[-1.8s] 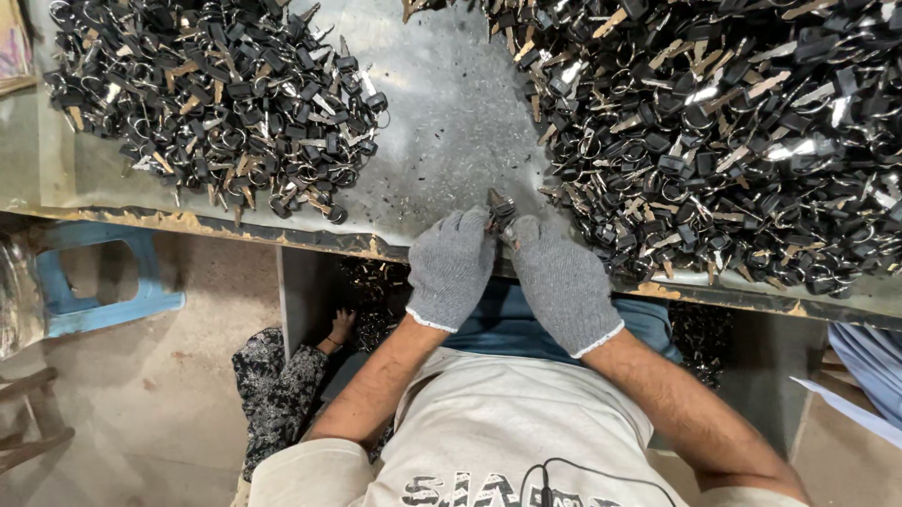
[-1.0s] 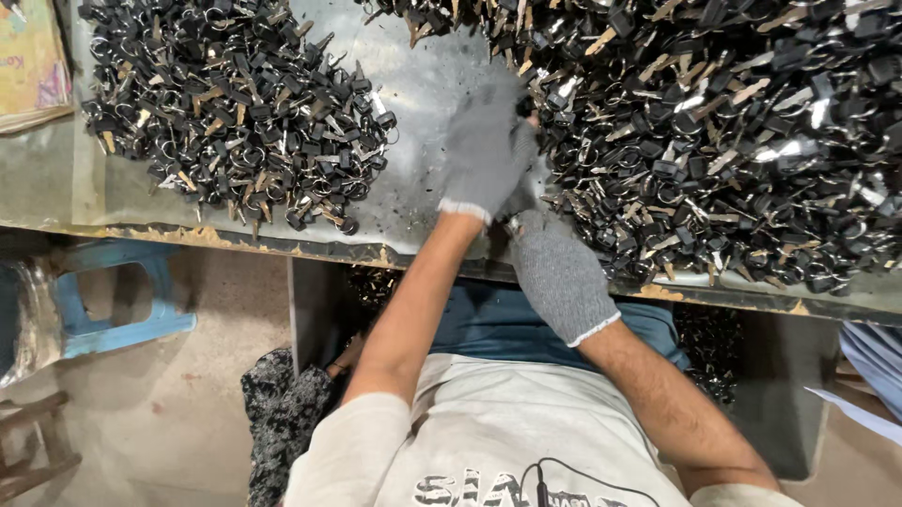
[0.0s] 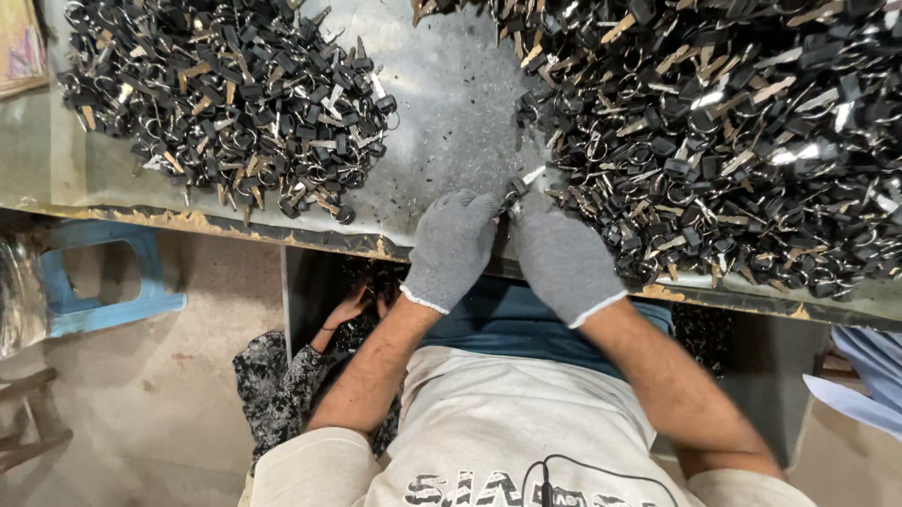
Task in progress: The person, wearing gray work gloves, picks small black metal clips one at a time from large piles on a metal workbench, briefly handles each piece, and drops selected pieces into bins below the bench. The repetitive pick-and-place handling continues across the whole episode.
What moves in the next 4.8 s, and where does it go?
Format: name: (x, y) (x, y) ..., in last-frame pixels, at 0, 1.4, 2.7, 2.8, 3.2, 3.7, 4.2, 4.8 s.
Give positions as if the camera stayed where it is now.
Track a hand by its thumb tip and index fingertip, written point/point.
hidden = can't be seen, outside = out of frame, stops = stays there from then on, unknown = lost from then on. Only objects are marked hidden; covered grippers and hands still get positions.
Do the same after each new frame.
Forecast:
small metal trimming blade: (514, 210) (512, 235) (529, 216) (515, 211) (513, 228) (519, 243) (511, 240) (535, 223)
black-headed keys on a ring: (517, 189) (508, 216) (512, 205) (513, 201) (511, 201) (510, 220) hidden hidden
black-headed keys on a ring: hidden hidden hidden hidden (530, 113) (530, 113) (530, 113) (497, 189)
left hand: (493, 218)/(494, 200) (491, 237)/(488, 229) (491, 225)/(493, 206) (493, 223)/(497, 205) (487, 230)/(506, 200) (493, 236)/(483, 230) (486, 139)/(461, 114) (496, 219)/(493, 185)
right hand: (520, 226)/(536, 215) (523, 248)/(539, 234) (523, 231)/(530, 209) (529, 218)/(539, 214) (517, 236)/(531, 214) (533, 259)/(540, 236) (512, 260)/(527, 241) (534, 244)/(551, 218)

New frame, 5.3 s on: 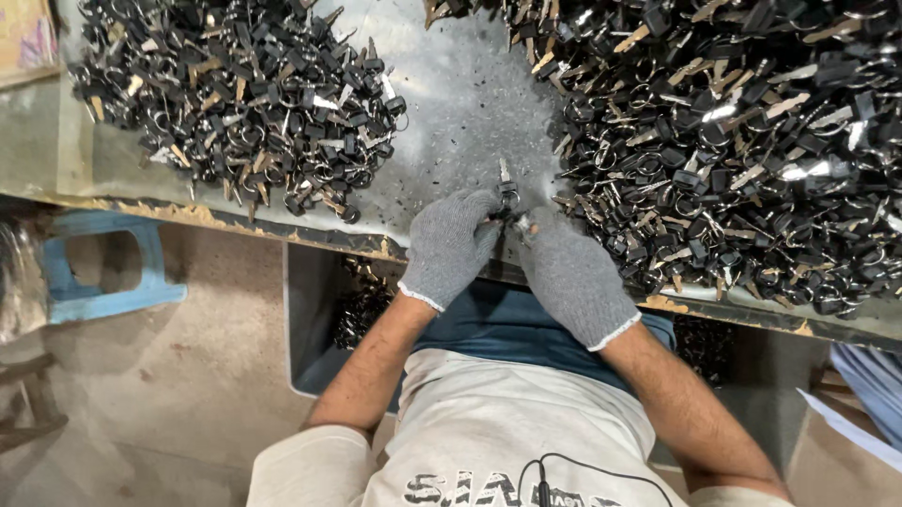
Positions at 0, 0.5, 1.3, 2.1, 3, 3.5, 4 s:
small metal trimming blade: (521, 223) (514, 224) (515, 236) (532, 244) (494, 264) (528, 216) (536, 214)
black-headed keys on a ring: (506, 196) (511, 204) (523, 215) (520, 221) (510, 228) (516, 204) (503, 193)
left hand: (494, 227)/(496, 206) (495, 227)/(502, 207) (489, 235)/(514, 210) (494, 239)/(488, 230) (501, 219)/(538, 175) (499, 222)/(497, 201) (492, 223)/(496, 209)
right hand: (515, 241)/(530, 211) (532, 247)/(542, 229) (520, 245)/(532, 240) (535, 265)/(546, 243) (496, 277)/(508, 252) (521, 237)/(545, 217) (530, 230)/(532, 205)

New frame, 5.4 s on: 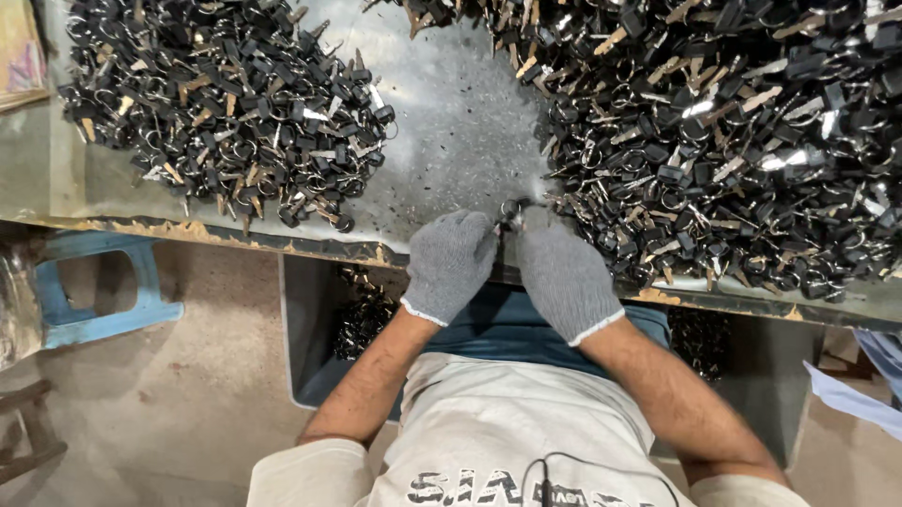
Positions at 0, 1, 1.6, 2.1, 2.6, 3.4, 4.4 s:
small metal trimming blade: (516, 223) (524, 235) (514, 223) (515, 220) (512, 240) (516, 245) (513, 228)
black-headed keys on a ring: hidden (499, 196) (508, 202) (507, 210) (509, 219) (515, 230) (513, 208)
left hand: (494, 237)/(486, 235) (496, 228)/(495, 202) (492, 231)/(494, 216) (494, 224)/(498, 212) (493, 237)/(488, 234) (497, 252)/(491, 250) (494, 232)/(497, 218)
right hand: (528, 244)/(531, 228) (524, 251)/(537, 224) (524, 237)/(537, 190) (525, 232)/(543, 220) (523, 256)/(537, 244) (529, 256)/(537, 244) (524, 243)/(536, 226)

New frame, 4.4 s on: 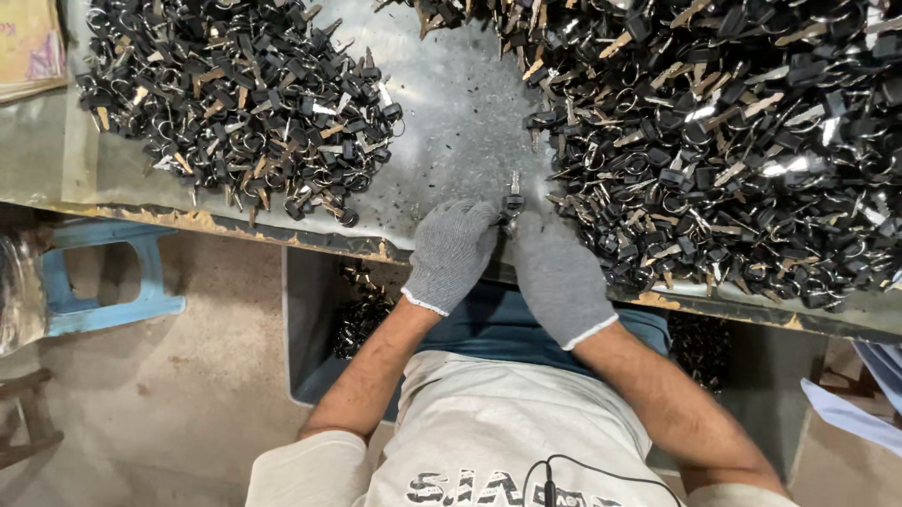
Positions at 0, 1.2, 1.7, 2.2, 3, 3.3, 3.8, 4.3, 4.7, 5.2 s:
small metal trimming blade: (512, 225) (508, 234) (524, 244) (517, 233) (522, 222) (516, 215) (525, 206) (513, 220) (530, 235) (509, 231)
black-headed keys on a ring: (512, 206) (511, 205) (511, 221) (511, 224) hidden hidden hidden hidden hidden hidden
black-headed keys on a ring: (537, 123) (537, 123) (537, 123) (537, 123) (504, 211) (520, 201) (508, 201) (516, 201) (515, 219) (504, 193)
left hand: (493, 229)/(496, 215) (486, 235)/(501, 213) (488, 237)/(482, 229) (494, 239)/(485, 236) (498, 217)/(499, 196) (494, 220)/(502, 197) (493, 222)/(493, 201) (487, 227)/(499, 197) (491, 232)/(486, 223) (486, 229)/(498, 200)
right hand: (522, 241)/(534, 224) (513, 241)/(528, 226) (522, 264)/(537, 241) (529, 248)/(536, 235) (520, 238)/(534, 209) (530, 232)/(538, 219) (523, 219)/(537, 209) (513, 233)/(524, 231) (528, 251)/(537, 215) (524, 245)/(534, 231)

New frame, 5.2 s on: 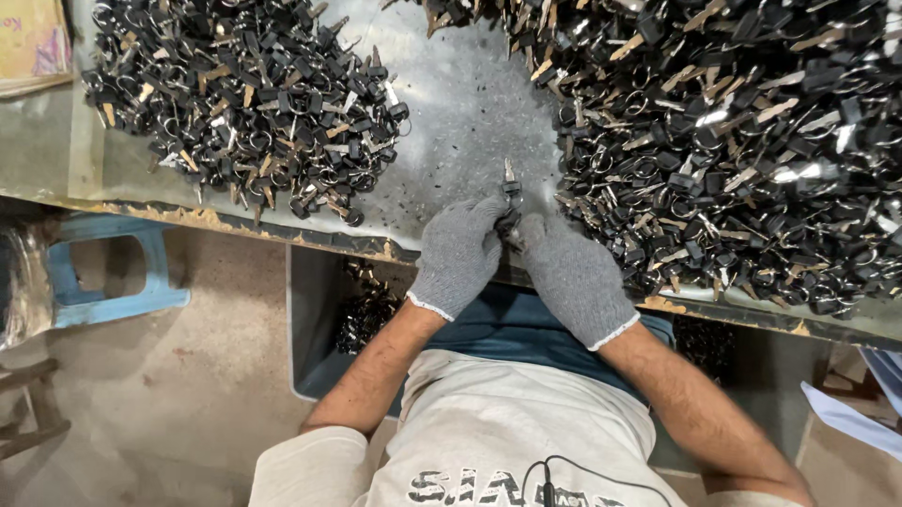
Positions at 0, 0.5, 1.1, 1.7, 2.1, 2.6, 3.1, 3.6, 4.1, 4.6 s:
small metal trimming blade: (514, 235) (526, 218) (523, 223) (502, 252) (521, 219) (526, 233) (520, 230) (519, 232) (525, 228) (519, 219)
black-headed keys on a ring: (510, 196) (513, 194) (510, 199) (517, 219) (514, 206) (519, 221) (513, 221) hidden hidden hidden
black-headed keys on a ring: hidden hidden hidden hidden hidden hidden hidden (582, 105) (524, 183) (520, 194)
left hand: (491, 233)/(504, 205) (494, 234)/(505, 199) (491, 235)/(496, 203) (512, 194)/(543, 172) (497, 224)/(502, 200) (498, 233)/(491, 225) (501, 238)/(493, 230) (565, 118)/(572, 94) (512, 208)/(511, 184) (496, 221)/(506, 198)
right hand: (529, 249)/(540, 236) (519, 238)/(527, 203) (510, 237)/(523, 222) (505, 267)/(519, 262) (534, 235)/(545, 221) (531, 246)/(541, 238) (534, 243)/(545, 232) (523, 252)/(537, 232) (528, 247)/(545, 225) (532, 232)/(544, 198)

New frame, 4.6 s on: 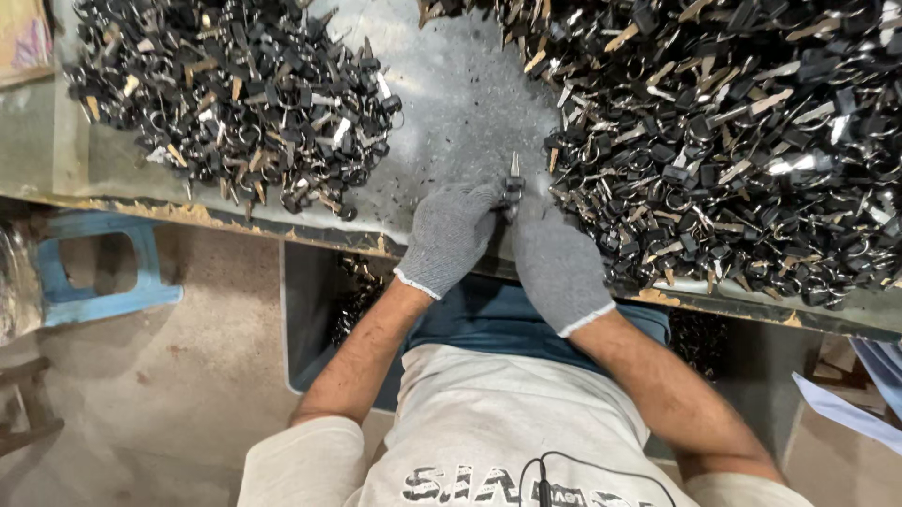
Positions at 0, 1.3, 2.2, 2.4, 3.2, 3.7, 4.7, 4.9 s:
small metal trimming blade: (512, 213) (511, 217) (510, 230) (528, 231) (518, 234) (526, 245) (541, 241) (542, 242)
black-headed keys on a ring: (513, 187) (504, 194) (518, 212) (514, 210) (517, 210) (396, 183) hidden hidden
left hand: (489, 215)/(498, 192) (487, 229)/(489, 201) (490, 239)/(513, 211) (497, 238)/(494, 208) (499, 243)/(493, 242) (431, 186)/(419, 187) (568, 339)/(593, 331) (559, 344)/(556, 331)
right hand: (526, 225)/(537, 191) (512, 236)/(525, 230) (511, 247)/(522, 238) (520, 248)/(529, 240) (514, 255)/(524, 251) (521, 262)/(539, 242) (537, 253)/(558, 245) (537, 256)/(560, 247)

